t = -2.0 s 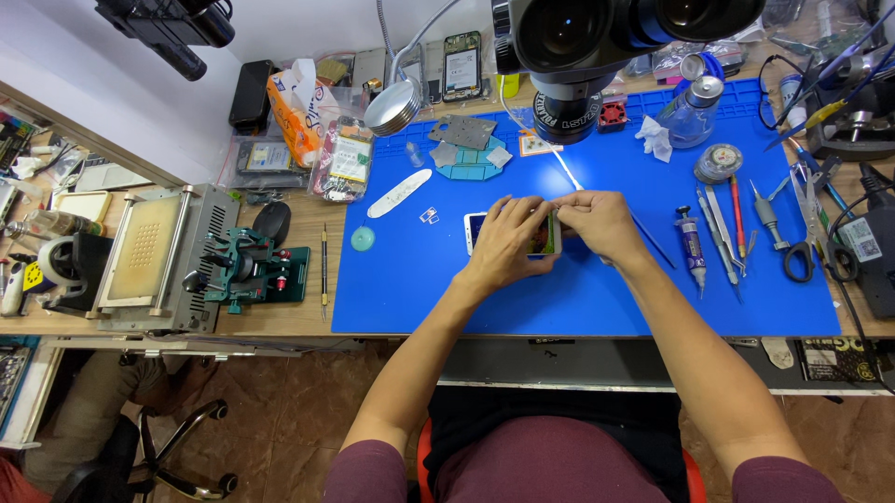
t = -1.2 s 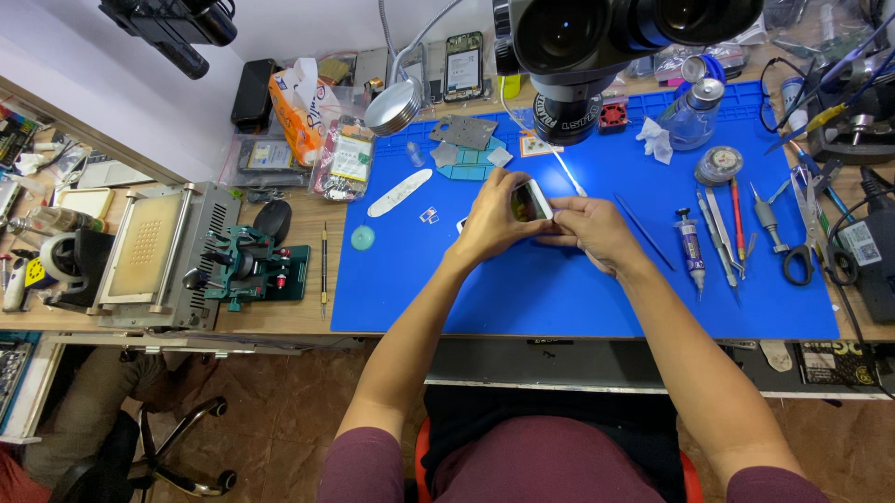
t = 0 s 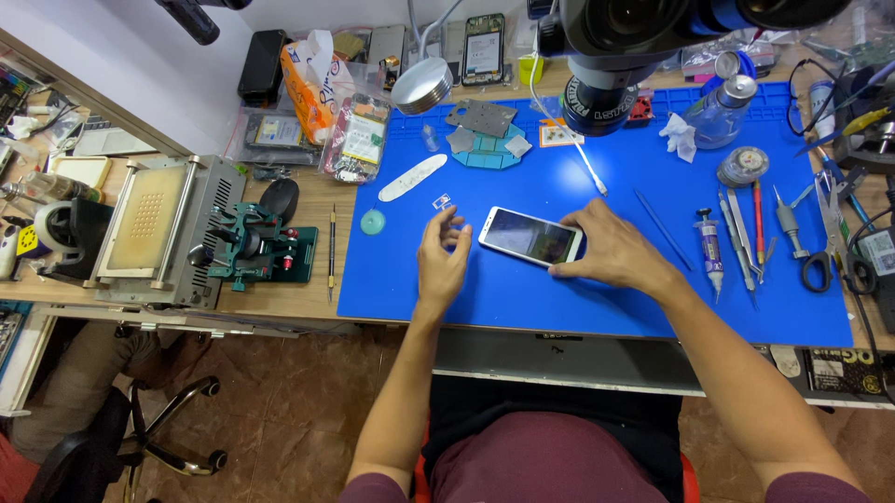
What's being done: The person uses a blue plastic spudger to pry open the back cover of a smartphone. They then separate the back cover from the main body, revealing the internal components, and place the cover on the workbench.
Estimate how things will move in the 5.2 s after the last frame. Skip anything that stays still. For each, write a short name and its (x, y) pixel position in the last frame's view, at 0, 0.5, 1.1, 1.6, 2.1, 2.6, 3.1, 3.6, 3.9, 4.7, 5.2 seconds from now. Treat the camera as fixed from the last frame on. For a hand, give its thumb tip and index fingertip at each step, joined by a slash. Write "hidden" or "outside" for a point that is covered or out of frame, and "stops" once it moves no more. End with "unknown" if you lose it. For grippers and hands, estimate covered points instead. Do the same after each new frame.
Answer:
white smartphone body: (530, 238) (536, 207) (534, 199) (535, 207) (532, 212) (538, 210) (536, 213) (532, 216) (533, 219) (530, 203) (535, 201)
left hand: (468, 229)/(453, 207) (538, 234)/(525, 203) (535, 232)/(524, 195) (525, 228)/(519, 202) (513, 222)/(512, 207) (533, 240)/(520, 198) (526, 217)/(501, 186) (510, 203)/(496, 188) (501, 199)/(494, 192) (537, 218)/(503, 164) (531, 223)/(498, 167)
right hand: (557, 274)/(566, 225) (542, 255)/(563, 223) (534, 251)/(569, 217) (526, 259)/(570, 227) (530, 263)/(570, 229) (531, 261)/(572, 226) (531, 259)/(570, 226) (529, 260)/(571, 228) (529, 260)/(569, 227) (549, 241)/(564, 203) (551, 244)/(567, 220)

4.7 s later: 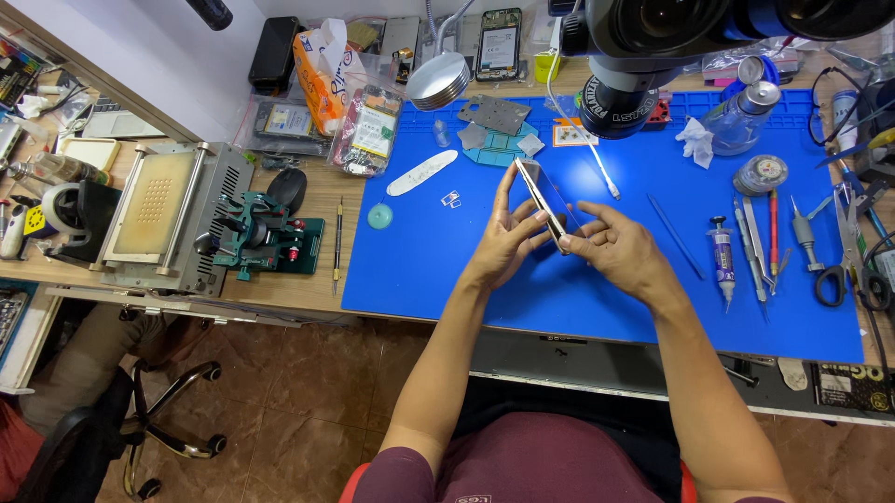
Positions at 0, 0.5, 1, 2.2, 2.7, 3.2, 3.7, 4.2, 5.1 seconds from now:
white smartphone body: (543, 203) (548, 201) (530, 209) (564, 208) (571, 225) (548, 204) (536, 199) (540, 202) (541, 209)
gold phone back cover: (540, 212) (544, 224) hidden hidden hidden (535, 243) (551, 215) (557, 212) (563, 214)
left hand: (550, 219)/(517, 162) (543, 223)/(511, 165) (523, 204)/(507, 175) (567, 247)/(558, 169) (558, 260)/(577, 188) (582, 228)/(551, 178) (561, 199)/(536, 180) (558, 195)/(546, 174) (538, 199)/(556, 183)
right hand: (560, 242)/(577, 204) (562, 246)/(579, 221) (539, 249)/(562, 216) (602, 209)/(593, 192) (606, 232)/(594, 214) (578, 225)/(577, 206) (554, 241)/(557, 212) (563, 227)/(570, 204) (553, 235)/(575, 210)

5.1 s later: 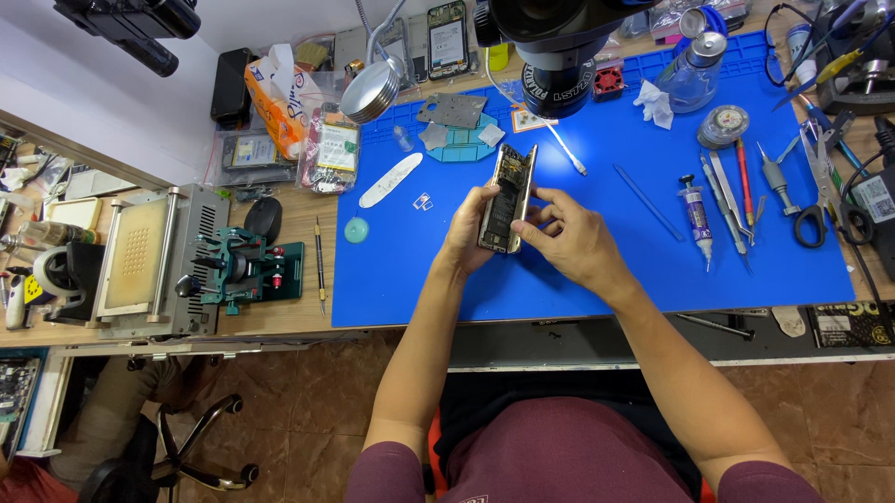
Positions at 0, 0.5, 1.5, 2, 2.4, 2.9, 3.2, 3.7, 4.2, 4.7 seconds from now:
white smartphone body: (505, 198) (511, 199) (513, 201) (513, 201) (518, 204) (499, 193) (489, 199) (462, 206) (451, 206) (448, 200)
gold phone back cover: (524, 200) (521, 206) (524, 214) (523, 215) (525, 221) (517, 206) (523, 203) (544, 190) (525, 206) (528, 205)
left hand: (499, 189)/(517, 169) (536, 214)/(515, 169) (540, 215)/(520, 164) (539, 216)/(521, 169) (542, 224)/(525, 171) (522, 215)/(502, 162) (505, 216)/(491, 162) (465, 217)/(465, 171) (401, 190)/(457, 161) (394, 191)/(444, 155)
right hand: (514, 223)/(536, 194) (556, 156)/(553, 215) (535, 151)/(556, 206) (548, 144)/(559, 205) (540, 151)/(557, 206) (524, 225)/(540, 183) (540, 221)/(546, 178) (567, 208)/(566, 174) (552, 211)/(544, 193) (544, 193)/(545, 189)

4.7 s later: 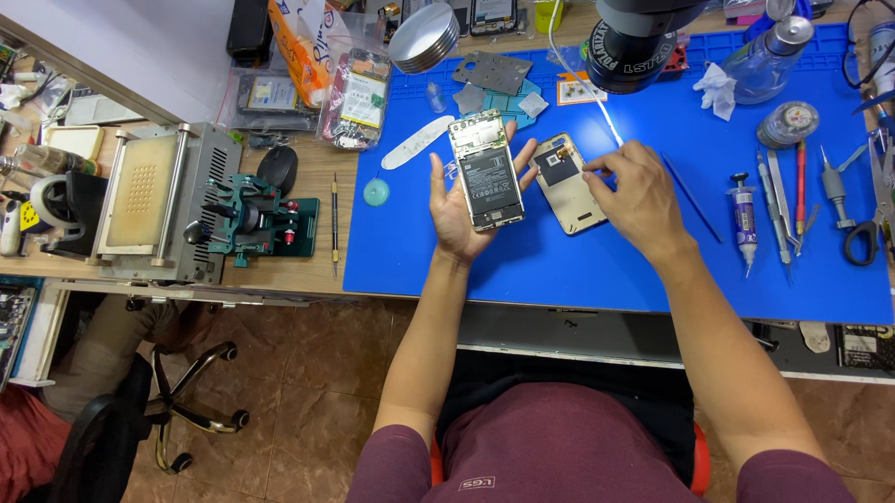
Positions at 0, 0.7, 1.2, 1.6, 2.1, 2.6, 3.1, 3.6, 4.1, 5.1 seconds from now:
white smartphone body: (487, 170) (476, 171) (484, 175) (507, 185) (481, 181) (490, 189) (496, 192) (487, 189) stops
gold phone back cover: (568, 184) (568, 184) (568, 184) (568, 184) (571, 190) (581, 199) (566, 197) (555, 190) stops
left hand: (430, 154)/(489, 120) (422, 157)/(475, 121) (434, 158)/(486, 127) (465, 159)/(515, 141) (447, 162)/(476, 134) (507, 180)/(514, 161) (509, 186)/(512, 174) (498, 184)/(497, 173) stops
right hand: (588, 174)/(588, 170) (564, 157)/(566, 154) (575, 164)/(576, 159) (586, 162)/(592, 158) (596, 183)/(601, 180) (599, 180)/(596, 177) (584, 174)/(582, 173) (586, 164)/(583, 168) (596, 198)/(601, 180) (592, 180)/(593, 172)

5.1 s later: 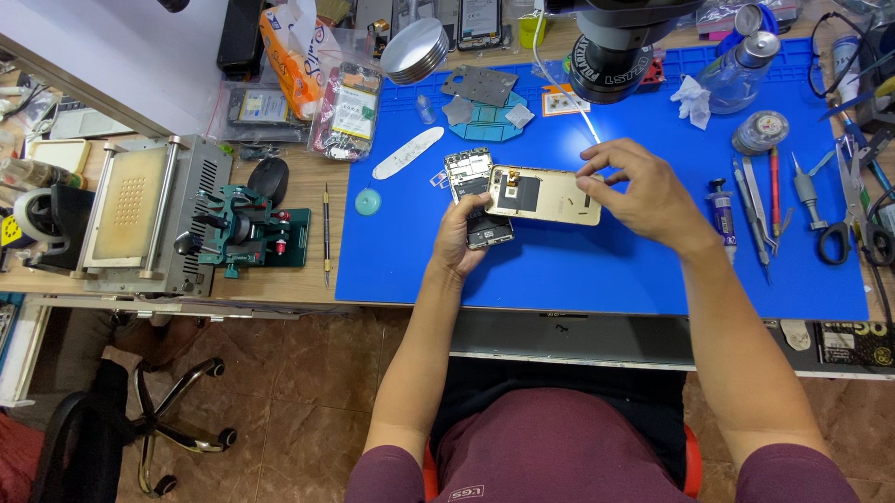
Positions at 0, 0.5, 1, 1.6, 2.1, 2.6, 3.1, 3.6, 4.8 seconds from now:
white smartphone body: (478, 198) (483, 200) (469, 198) (453, 193) (509, 173) (505, 175) (547, 192) (546, 197) (451, 214)
gold phone back cover: (544, 196) (547, 200) (534, 190) (506, 181) stops
left hand: (491, 195)/(489, 186) (493, 197)/(491, 188) (480, 191)/(482, 181) (407, 184)/(456, 148) (485, 170)/(516, 131) (469, 168)/(501, 127) (547, 194)/(551, 165) (550, 210)/(547, 193) (451, 216)/(452, 212)
right hand: (580, 187)/(581, 179) (561, 192)/(570, 177) (560, 225)/(557, 165) (520, 207)/(525, 146) (511, 255)/(517, 179) (605, 186)/(590, 207) (597, 191)/(583, 196) (595, 207)/(594, 190) (532, 177)/(535, 175)

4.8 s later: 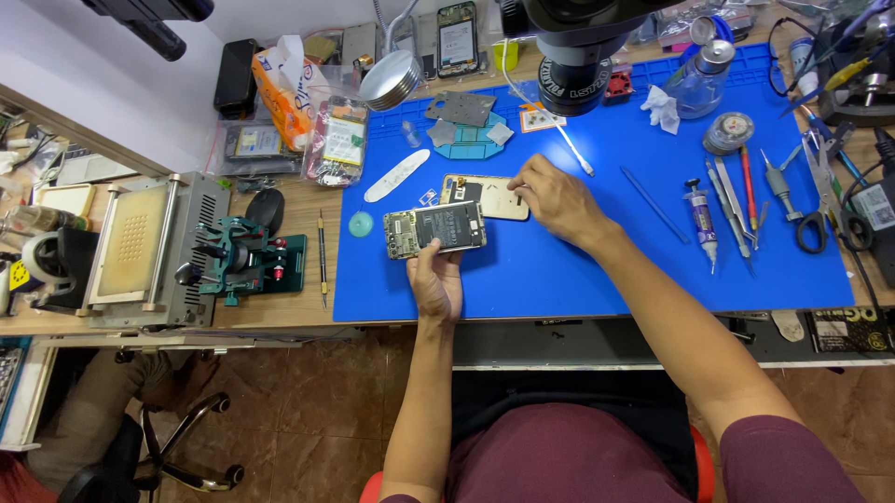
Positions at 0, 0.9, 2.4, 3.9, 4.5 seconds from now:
white smartphone body: (435, 229) (458, 133) (471, 145) (487, 155) (504, 160)
left hand: (436, 231)/(436, 227) (461, 144)/(453, 148) (485, 159)/(465, 127) (498, 170)/(476, 137) (395, 150)/(404, 133)
right hand: (512, 190)/(516, 188) (501, 156)/(501, 143) (484, 185)/(496, 142) (491, 186)/(501, 148) (513, 194)/(528, 135)

